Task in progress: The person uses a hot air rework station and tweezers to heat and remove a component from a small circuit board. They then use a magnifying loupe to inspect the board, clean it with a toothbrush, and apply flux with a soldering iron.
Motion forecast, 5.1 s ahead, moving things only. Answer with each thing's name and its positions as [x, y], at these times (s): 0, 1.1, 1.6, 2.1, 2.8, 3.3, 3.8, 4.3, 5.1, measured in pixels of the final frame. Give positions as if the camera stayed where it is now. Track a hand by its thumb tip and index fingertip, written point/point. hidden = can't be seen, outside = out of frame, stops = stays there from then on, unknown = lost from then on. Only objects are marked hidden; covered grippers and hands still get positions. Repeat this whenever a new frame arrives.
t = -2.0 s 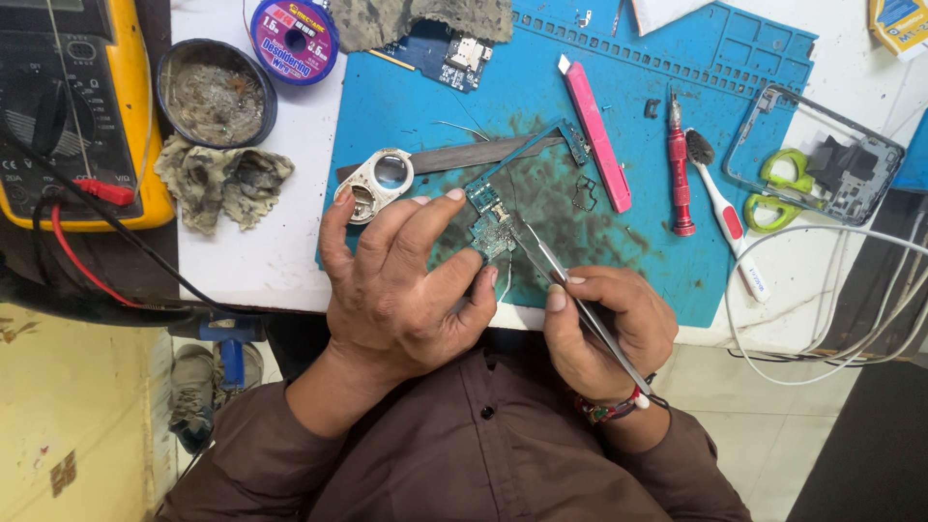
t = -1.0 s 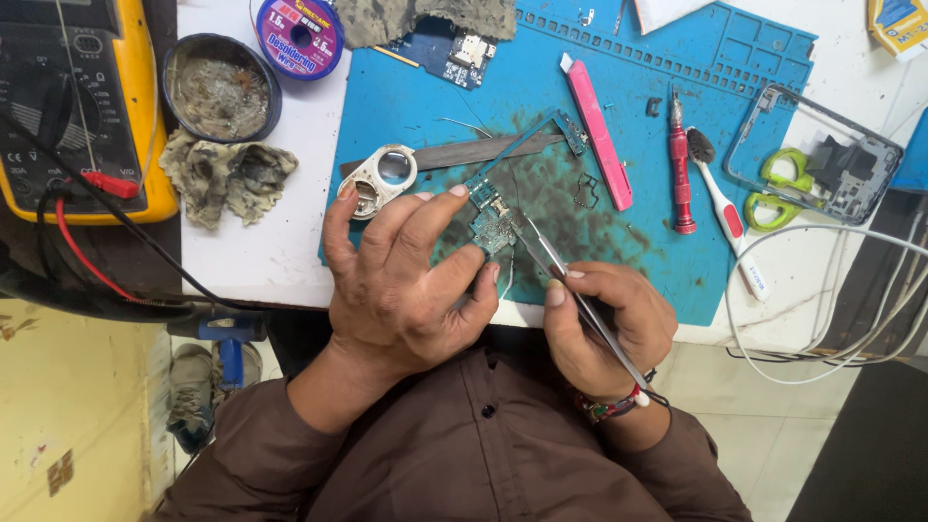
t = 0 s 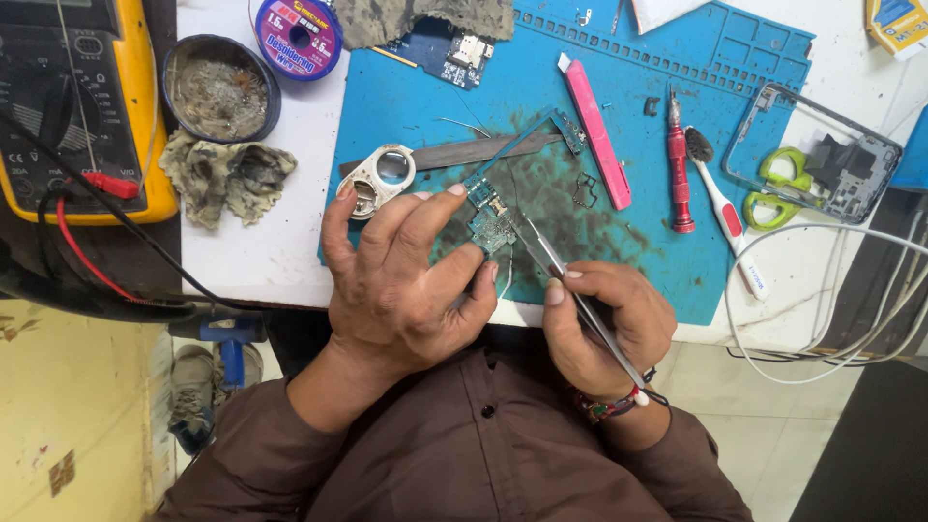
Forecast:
metal tweezers: [577, 299] [571, 299] [575, 300] [573, 299] [607, 317] [604, 328] [616, 276] [585, 295] [575, 282]
left hand: [491, 264]/[470, 260] [491, 264]/[467, 261] [491, 264]/[468, 260] [491, 265]/[470, 259] [487, 262]/[471, 257] [530, 284]/[530, 257] [468, 239]/[428, 219] [489, 262]/[453, 241] [490, 256]/[454, 247]
right hand: [560, 281]/[578, 275] [548, 283]/[566, 277] [554, 284]/[573, 277] [552, 286]/[569, 281] [577, 304]/[615, 291] [572, 308]/[600, 302] [598, 270]/[615, 252] [562, 272]/[577, 263] [548, 262]/[564, 252]

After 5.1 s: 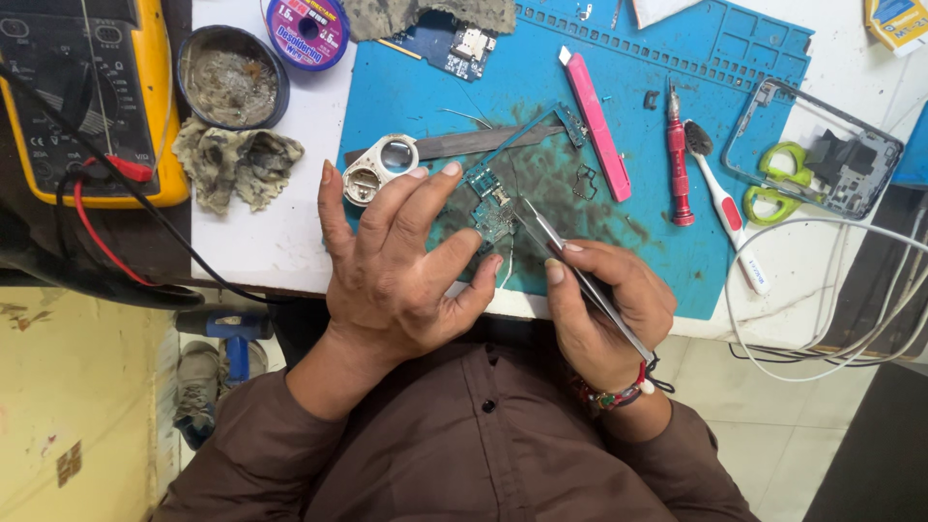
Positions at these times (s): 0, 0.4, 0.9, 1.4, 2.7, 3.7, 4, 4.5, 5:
metal tweezers: [583, 278] [585, 281] [583, 294] [696, 91] [670, 65] stops
red and white toothbrush: [728, 209] [728, 209] [728, 209] hidden [615, 261] [606, 256] [635, 249] [598, 272] [614, 286]
left hand: [499, 255]/[464, 245] [500, 256]/[466, 247] [501, 260]/[483, 243] [496, 251]/[460, 215] [495, 245]/[455, 184] stops
right hand: [556, 261]/[572, 250] [555, 259]/[571, 251] [553, 276]/[578, 268] [678, 210]/[718, 166] [597, 261]/[566, 234] [595, 265]/[566, 244] [601, 261]/[576, 240] [581, 284]/[551, 260] [578, 286]/[547, 265]

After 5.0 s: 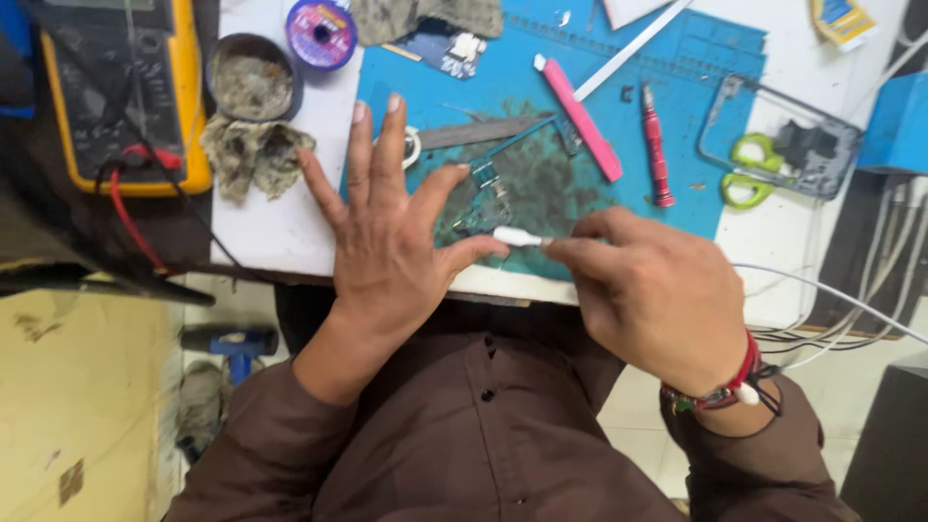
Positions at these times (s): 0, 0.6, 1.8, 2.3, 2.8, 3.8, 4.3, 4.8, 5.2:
red and white toothbrush: [602, 254] [611, 238] [624, 264] [604, 237] [659, 213] [697, 164] stops
purple desoldering wick spool: [320, 33] [320, 33] [320, 33] [320, 33] [320, 33] [322, 188] [447, 279] [576, 373] [683, 451]
pink utility knife: [580, 117] [580, 117] [595, 113] [597, 100] stops
small teal circuit board: [487, 193] [499, 184] [508, 191] [505, 179] [518, 181] stops
left hand: [505, 245]/[457, 172] [488, 236]/[464, 164] [489, 223]/[451, 174] [489, 226]/[450, 181] [502, 227]/[453, 173] [319, 191]/[298, 141] unknown
right hand: [570, 256]/[540, 236] [574, 234]/[563, 209] [572, 241]/[549, 219] [559, 233]/[539, 207] [631, 203]/[622, 178] [573, 231]/[587, 212] [577, 236]/[589, 222] [570, 241]/[617, 204] [558, 220]/[635, 182]

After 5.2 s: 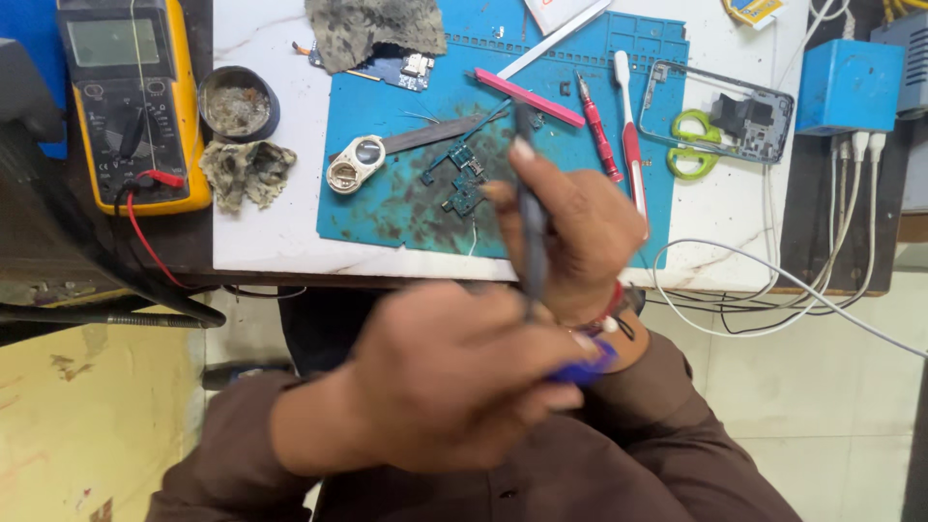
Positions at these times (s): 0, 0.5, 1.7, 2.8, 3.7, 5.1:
purple desoldering wick spool: [580, 362] [410, 210] [452, 227] [450, 241] stops
black soldering iron: [532, 239] [610, 284] [553, 298] [545, 302] [541, 303] [538, 310]
left hand: [575, 392]/[583, 347] [426, 233]/[423, 204] [461, 236]/[453, 210] [461, 246]/[443, 224] stops
right hand: [484, 192]/[532, 146] [590, 252]/[595, 234] [523, 266]/[537, 260] [514, 269]/[525, 263] [511, 274]/[521, 266] [509, 282]/[519, 274]

